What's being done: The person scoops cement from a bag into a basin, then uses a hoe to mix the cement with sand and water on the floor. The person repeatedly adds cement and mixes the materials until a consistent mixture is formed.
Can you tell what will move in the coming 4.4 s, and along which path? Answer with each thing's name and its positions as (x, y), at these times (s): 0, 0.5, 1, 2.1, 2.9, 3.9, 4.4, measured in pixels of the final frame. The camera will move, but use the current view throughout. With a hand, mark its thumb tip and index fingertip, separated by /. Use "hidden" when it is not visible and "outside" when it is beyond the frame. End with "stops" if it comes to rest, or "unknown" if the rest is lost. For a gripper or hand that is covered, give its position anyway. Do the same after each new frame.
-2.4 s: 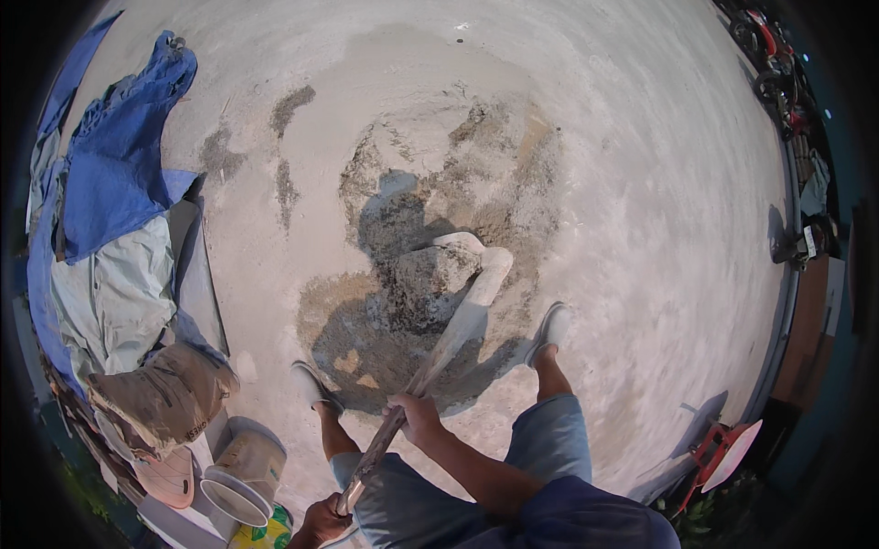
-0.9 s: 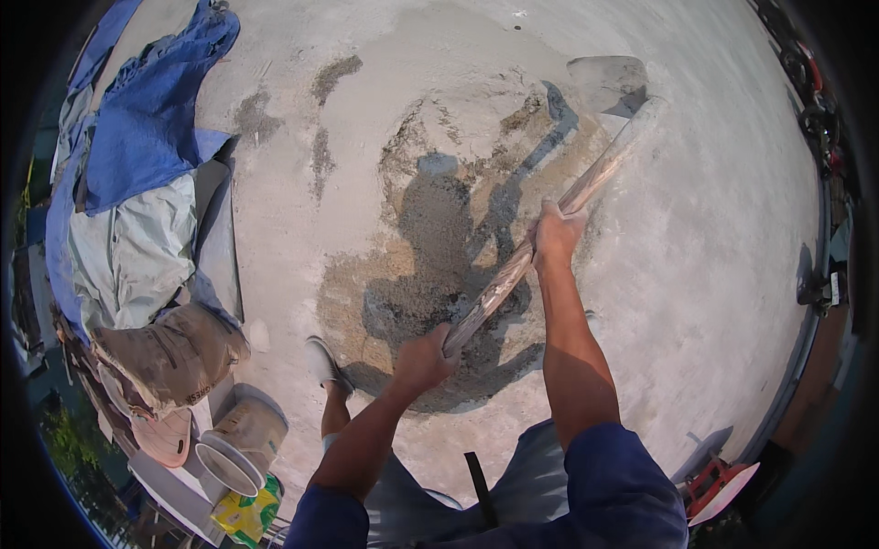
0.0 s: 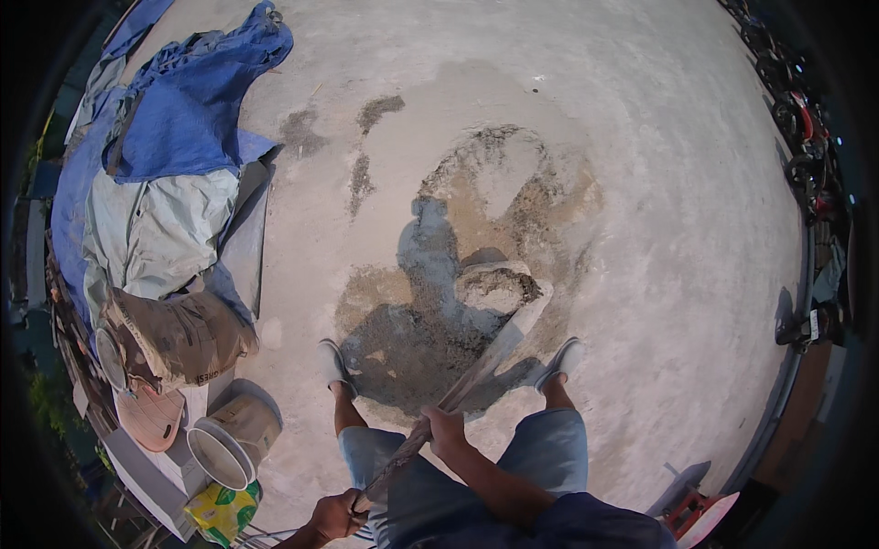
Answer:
wooden-handled hoe: (474, 376) (545, 175) (491, 270) (575, 161) (494, 350) (541, 281) (547, 127)
left hand: (371, 509)/(365, 497) (522, 291)/(511, 281) (466, 417)/(452, 414) (581, 235)/(574, 232) (403, 497)/(396, 480) (511, 416)/(496, 400) (552, 186)/(547, 182)
right hand: (427, 402)/(432, 404) (527, 208)/(549, 195) (473, 277)/(480, 279) (566, 186)/(579, 176) (467, 358)/(472, 361) (522, 304)/(525, 308) (531, 165)/(535, 135)

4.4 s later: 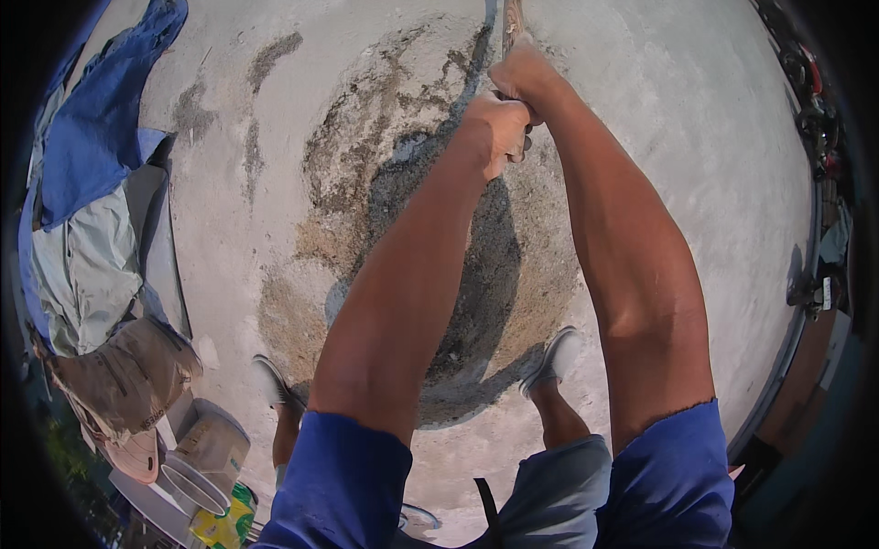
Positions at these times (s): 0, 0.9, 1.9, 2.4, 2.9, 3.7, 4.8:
wooden-handled hoe: (514, 27) (442, 341) (510, 155) (486, 281) (368, 275) (402, 371) (277, 111)
left hand: (529, 126)/(521, 119) (368, 543)/(354, 513) (460, 348)/(444, 316) (409, 497)/(401, 474) (399, 506)/(387, 484) (313, 519)/(307, 504) (274, 338)/(278, 302)
right hand: (492, 93)/(497, 46) (401, 360)/(414, 361) (487, 189)/(519, 181) (421, 328)/(430, 325) (368, 282)/(378, 279) (343, 399)/(354, 396) (259, 188)/(286, 157)

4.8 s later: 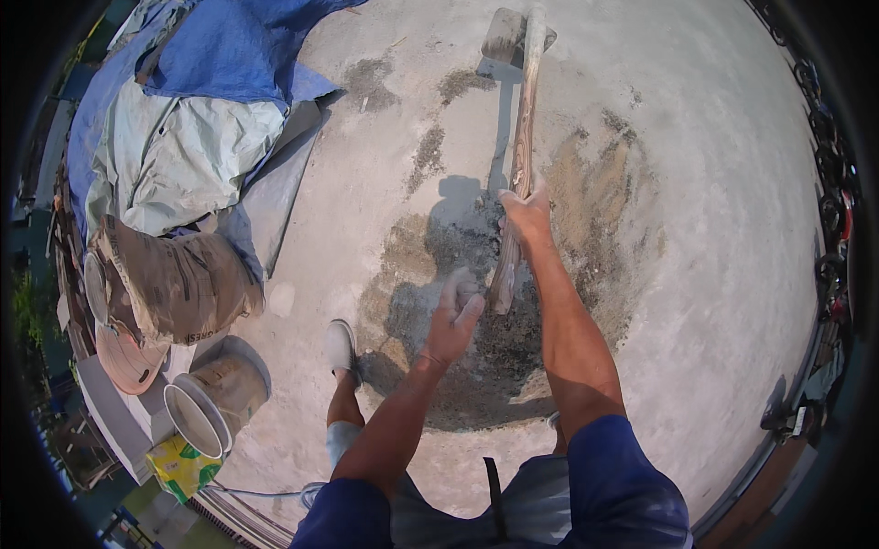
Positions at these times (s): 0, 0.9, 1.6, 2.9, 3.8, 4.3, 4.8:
wooden-handled hoe: (522, 158) (537, 232) (527, 204) (541, 345) (426, 236) (519, 358) (398, 253)
left hand: (473, 308)/(460, 284) (548, 274)/(520, 250) (554, 235)/(532, 221) (583, 387)/(572, 384) (434, 267)/(414, 252) (553, 385)/(540, 384) (425, 279)/(410, 272)
right hand: (491, 201)/(507, 188) (535, 368)/(555, 332) (501, 438)/(517, 419) (577, 510)/(589, 502) (423, 387)/(431, 383) (556, 518)/(563, 508) (426, 420)/(435, 413)

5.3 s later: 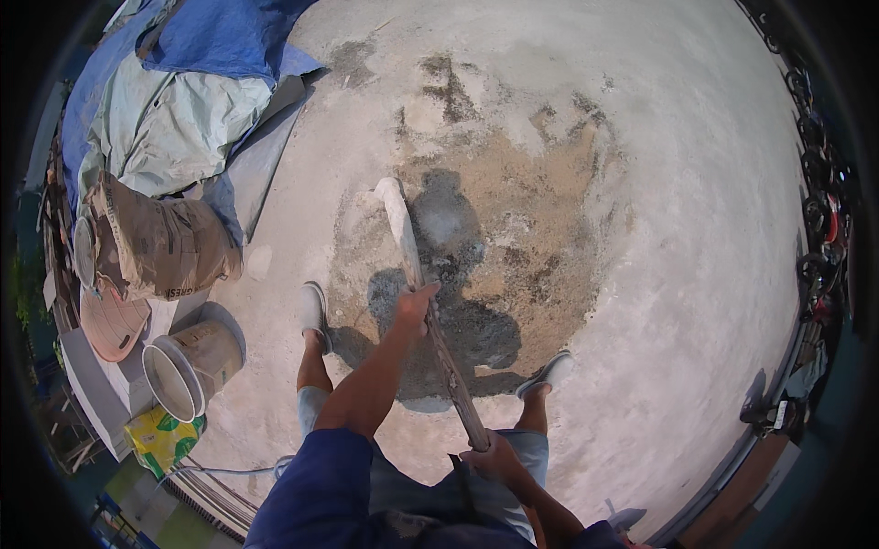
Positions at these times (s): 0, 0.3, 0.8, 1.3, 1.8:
wooden-handled hoe: (419, 288) (430, 285) (694, 272) hidden hidden
left hand: (435, 285)/(429, 288) (465, 310)/(458, 311) (619, 375)/(616, 319) (415, 512)/(395, 503) (503, 528)/(483, 516)
right hand: (462, 455)/(472, 446) (469, 468)/(484, 460) (664, 344)/(678, 315) (593, 497)/(597, 495) (605, 486)/(608, 482)

